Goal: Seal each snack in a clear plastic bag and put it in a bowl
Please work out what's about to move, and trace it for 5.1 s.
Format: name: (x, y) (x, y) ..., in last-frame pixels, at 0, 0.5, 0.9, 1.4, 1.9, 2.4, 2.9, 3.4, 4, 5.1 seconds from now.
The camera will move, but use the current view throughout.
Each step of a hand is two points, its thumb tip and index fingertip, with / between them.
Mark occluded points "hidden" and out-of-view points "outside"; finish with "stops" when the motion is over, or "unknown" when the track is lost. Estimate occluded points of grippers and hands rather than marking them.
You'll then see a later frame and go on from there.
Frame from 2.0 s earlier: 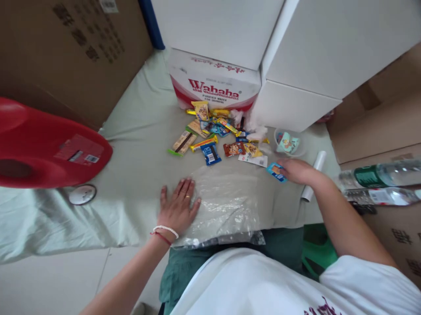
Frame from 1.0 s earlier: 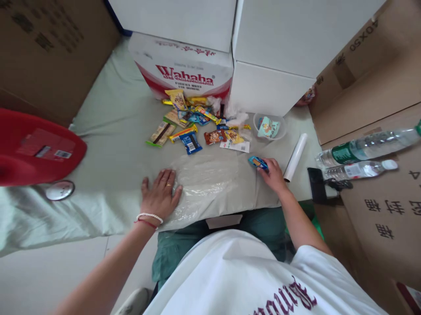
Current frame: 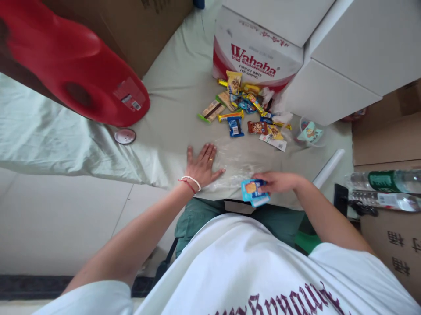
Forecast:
light blue cracker packets: (255, 192) (239, 145) (268, 208) (260, 188) (279, 181) (244, 167) (236, 167) stops
left hand: (223, 168)/(218, 147) (224, 170)/(217, 147) (225, 172)/(217, 147) (225, 171)/(217, 147) (223, 168)/(217, 147) (223, 168)/(217, 147) (223, 168)/(217, 147) (220, 166)/(217, 147) (220, 166)/(217, 148) (209, 169)/(215, 154)
right hand: (257, 193)/(253, 189) (243, 149)/(240, 142) (274, 206)/(268, 205) (262, 189)/(257, 188) (285, 186)/(283, 179) (247, 172)/(249, 173) (240, 167)/(238, 157) (234, 177)/(232, 161) (243, 100)/(241, 105) (252, 211)/(249, 194)

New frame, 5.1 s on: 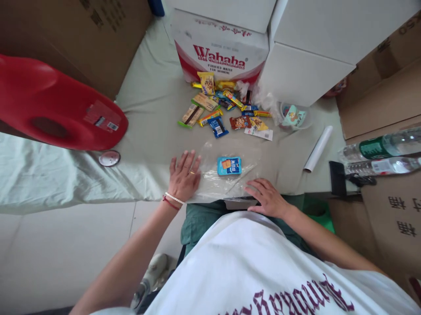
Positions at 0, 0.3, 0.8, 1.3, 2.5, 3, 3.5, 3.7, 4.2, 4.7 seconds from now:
light blue cracker packets: (229, 166) (229, 166) (229, 166) (229, 166) (228, 161) (229, 165) (215, 165) (230, 159) (242, 154) (260, 137)
clear plastic wrap sheet: (229, 172) (227, 177) (226, 164) (224, 160) (232, 162) (234, 167) (215, 165) (229, 159) (241, 154) (260, 137)
left hand: (199, 173)/(202, 157) (194, 170)/(193, 160) (206, 186)/(211, 165) (189, 159)/(192, 152) (220, 159)/(217, 162) (232, 179)/(239, 166) (225, 185)/(231, 173) (203, 199)/(209, 190) (208, 179)/(211, 171) (208, 180)/(210, 170)
right hand: (249, 205)/(243, 189) (252, 185)/(246, 186) (247, 154)/(248, 158) (250, 139)/(247, 137) (228, 175)/(219, 172) (251, 174)/(250, 170) (219, 159)/(215, 158) (208, 173)/(214, 163) (247, 155)/(241, 153) unknown

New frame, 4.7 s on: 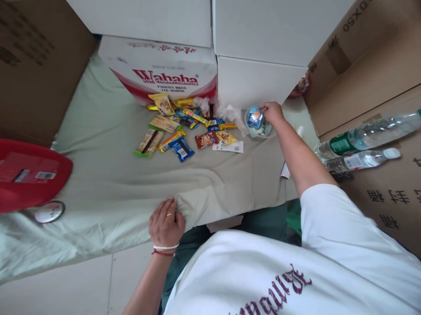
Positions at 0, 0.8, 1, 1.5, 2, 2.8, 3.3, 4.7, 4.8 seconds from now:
light blue cracker packets: (227, 154) (251, 124) (257, 124) stops
clear plastic wrap sheet: (227, 154) (251, 124) (257, 124) stops
clear plastic wrap sheet: (237, 117) (237, 117) (233, 115) (233, 176) (238, 179) (222, 203) (217, 214) (229, 208) (226, 207)
left hand: (177, 211)/(179, 200) (177, 211)/(179, 201) (177, 211)/(180, 202) (190, 206)/(198, 208) (220, 193)/(216, 191) (217, 211)/(209, 208) (205, 224)/(199, 220) (219, 207)/(218, 207) (215, 207)/(216, 205)

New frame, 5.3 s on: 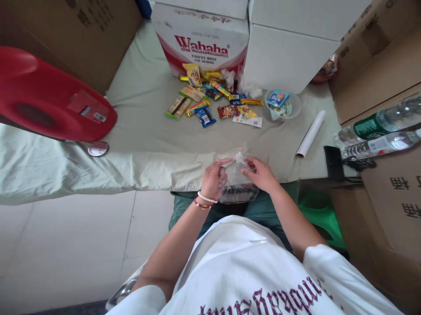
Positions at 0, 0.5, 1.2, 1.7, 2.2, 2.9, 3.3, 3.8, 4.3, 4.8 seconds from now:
clear plastic wrap sheet: (236, 177) (215, 156) (224, 152) (225, 158) (226, 154) (220, 160) stops
red-brown snack packet: (228, 111) (228, 111) (228, 111) (228, 111) (228, 111) (214, 143) (217, 150) (214, 154) stops
dark blue cookie packet: (205, 116) (205, 116) (205, 116) (205, 116) (205, 116) (205, 116) (205, 116) (211, 116) (217, 148) (217, 149)
left hand: (221, 156)/(230, 162) (191, 147)/(199, 147) (214, 157)/(213, 143) (215, 159)/(205, 143) (213, 161)/(203, 143) (213, 161)/(203, 143) (213, 161)/(202, 143) stops
right hand: (242, 168)/(243, 162) (220, 141)/(225, 141) (235, 137)/(235, 141) (236, 144)/(231, 136) (251, 129)/(247, 129) (218, 149)/(212, 135) (219, 153)/(216, 145) (208, 113)/(210, 110) (219, 156)/(210, 145) (219, 157)/(212, 143)

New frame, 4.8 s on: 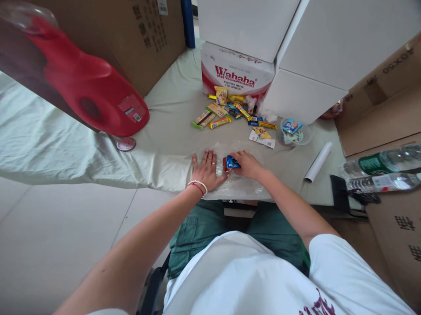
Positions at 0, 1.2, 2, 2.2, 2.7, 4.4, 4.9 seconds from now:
clear plastic wrap sheet: (236, 175) (236, 175) (236, 175) (235, 171) (233, 158) (237, 160) (237, 161)
left hand: (227, 172)/(217, 153) (227, 171)/(215, 152) (204, 187)/(218, 171) (208, 199)/(219, 190) (190, 148)/(188, 145) (228, 156)/(225, 157) (235, 167)/(239, 162)
right hand: (233, 170)/(228, 156) (234, 168)/(227, 157) (255, 193)/(250, 191) (258, 182)/(253, 182) (256, 146)/(253, 146) (236, 169)/(223, 167) (247, 161)/(246, 157)

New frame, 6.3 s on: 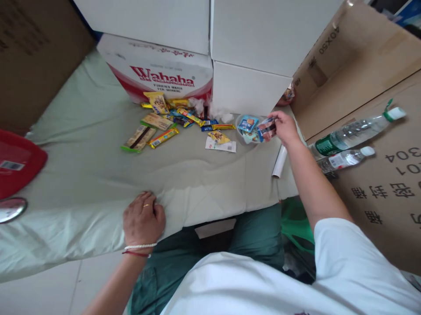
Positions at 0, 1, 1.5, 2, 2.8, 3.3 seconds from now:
crumpled plastic wrap: (225, 117) (217, 113) (217, 125) (192, 197) (225, 174) (250, 181)
crumpled plastic wrap: hidden hidden (212, 117) (183, 173) (224, 123) (224, 123)
left hand: (158, 204)/(159, 196) (156, 206)/(159, 198) (154, 206)/(157, 201) (184, 178)/(179, 181) (169, 171)/(167, 166) (108, 115)/(108, 114)
right hand: (274, 119)/(265, 118) (223, 110)/(226, 106) (214, 120)/(219, 122) unknown

